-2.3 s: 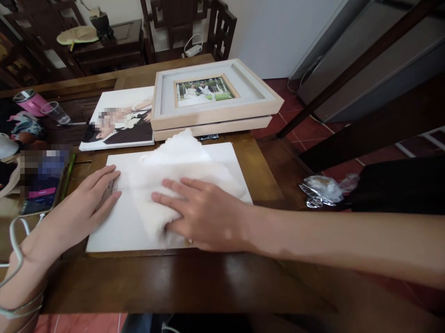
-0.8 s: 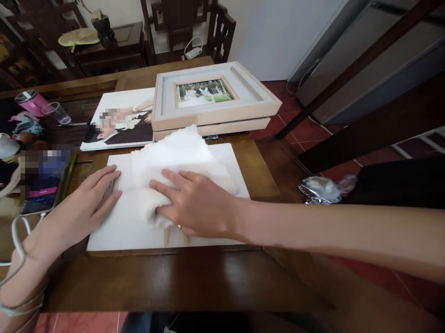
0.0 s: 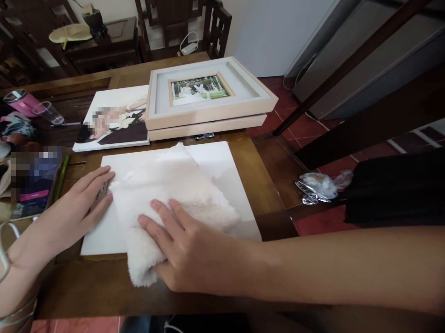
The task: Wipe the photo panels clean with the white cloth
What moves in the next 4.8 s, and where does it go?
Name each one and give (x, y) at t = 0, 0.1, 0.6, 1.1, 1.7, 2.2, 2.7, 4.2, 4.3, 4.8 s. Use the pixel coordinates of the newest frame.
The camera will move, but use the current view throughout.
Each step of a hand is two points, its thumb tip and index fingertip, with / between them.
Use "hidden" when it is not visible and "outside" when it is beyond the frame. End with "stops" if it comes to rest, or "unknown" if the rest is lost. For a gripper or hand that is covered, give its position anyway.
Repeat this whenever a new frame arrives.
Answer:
fluffy white cloth: (170, 202) (170, 204) (173, 180) (167, 192) (168, 199) (169, 217) (176, 175) (176, 185) (177, 197) (177, 177)
right hand: (145, 264)/(156, 241) (148, 274)/(159, 249) (149, 219)/(162, 217) (156, 232)/(163, 230) (154, 243)/(165, 238) (151, 275)/(160, 252) (166, 211)/(163, 209) (149, 229)/(164, 223) (150, 248)/(163, 235) (153, 217)/(164, 212)

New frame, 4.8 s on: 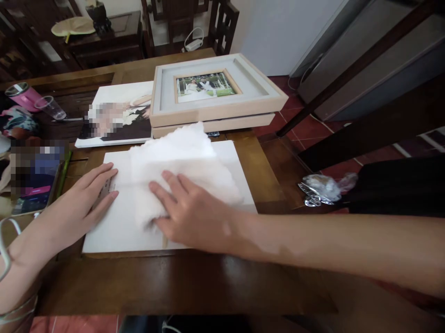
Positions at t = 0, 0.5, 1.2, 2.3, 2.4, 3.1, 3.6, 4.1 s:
fluffy white cloth: (182, 176) (180, 183) (177, 176) (161, 211) (163, 209) (171, 216) (179, 190) (182, 180)
left hand: (116, 194)/(118, 171) (114, 194)/(116, 172) (117, 194)/(118, 171) (105, 198)/(117, 171) (105, 198)/(117, 171) (112, 193)/(117, 170) stops
right hand: (157, 216)/(169, 211) (164, 224)/(168, 222) (169, 221)/(170, 217) (155, 263)/(176, 267) (157, 257)/(176, 260) (152, 266)/(164, 252) (147, 246)/(168, 233) (166, 216)/(169, 220)

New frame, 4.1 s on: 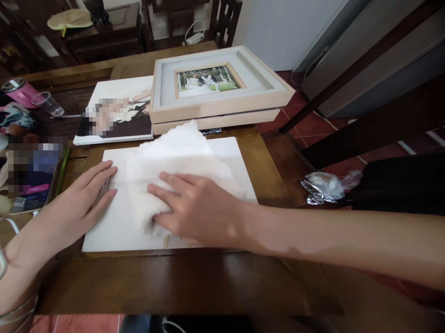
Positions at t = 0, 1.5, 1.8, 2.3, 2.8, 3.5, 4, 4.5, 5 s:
fluffy white cloth: (184, 178) (180, 174) (175, 224) (173, 206) (180, 185) (174, 177) (165, 201) (169, 228) (177, 166)
right hand: (166, 215)/(170, 219) (159, 208)/(170, 215) (157, 292)/(166, 262) (152, 265)/(156, 238) (154, 235)/(165, 222) (165, 224)/(163, 223) (163, 250)/(153, 243) (155, 296)/(166, 276) (170, 208)/(164, 206)

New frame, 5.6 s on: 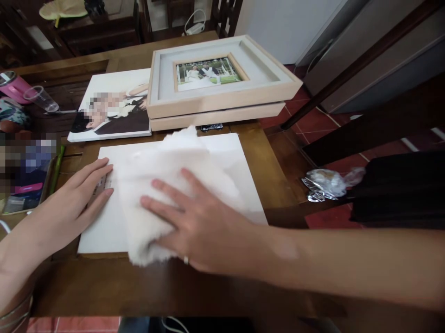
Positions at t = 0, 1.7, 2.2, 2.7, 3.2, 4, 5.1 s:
fluffy white cloth: (177, 190) (153, 216) (156, 225) (169, 201) (173, 171) (169, 187) (166, 210)
right hand: (168, 240)/(152, 234) (154, 275)/(143, 269) (155, 289)/(147, 270) (151, 258)/(152, 244) (166, 219)/(161, 218) (168, 240)/(160, 233) (162, 272)/(171, 264)

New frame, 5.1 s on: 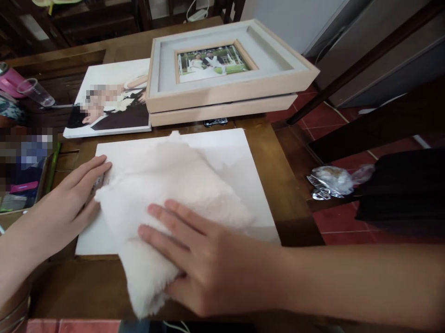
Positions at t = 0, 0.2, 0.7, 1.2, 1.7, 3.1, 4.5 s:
fluffy white cloth: (165, 213) (159, 228) (160, 199) (160, 224) (171, 181) (156, 231) (173, 207)
right hand: (160, 281)/(170, 271) (162, 304)/(167, 284) (150, 262)/(148, 234) (162, 295)/(159, 265) (158, 236)/(165, 230) (154, 309)/(161, 278) (154, 271)/(178, 266)

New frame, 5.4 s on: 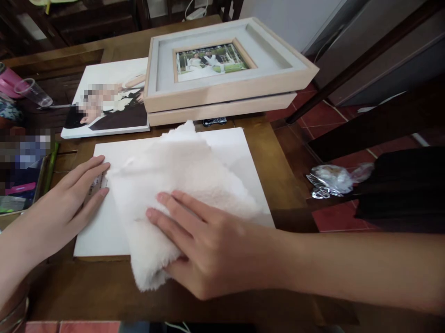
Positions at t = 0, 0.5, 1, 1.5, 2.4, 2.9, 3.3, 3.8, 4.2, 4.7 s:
fluffy white cloth: (177, 198) (182, 183) (187, 180) (197, 228) (191, 185) (126, 156) (197, 153) (170, 217) (136, 147) (190, 146)
left hand: (106, 193)/(111, 165) (105, 194)/(109, 165) (105, 194)/(110, 166) (105, 194)/(110, 165) (103, 195)/(108, 166) (101, 196)/(94, 207) (102, 196)/(107, 167) (99, 196)/(104, 167) (93, 193)/(104, 179) (87, 192)/(96, 174)
right hand: (158, 264)/(178, 253) (161, 240)/(177, 238) (170, 228)/(181, 224) (194, 302)/(217, 301) (177, 235)/(167, 228) (117, 177)/(109, 185) (177, 168)/(175, 172) (169, 269)/(158, 261) (104, 167)/(104, 174) (187, 175)/(165, 173)

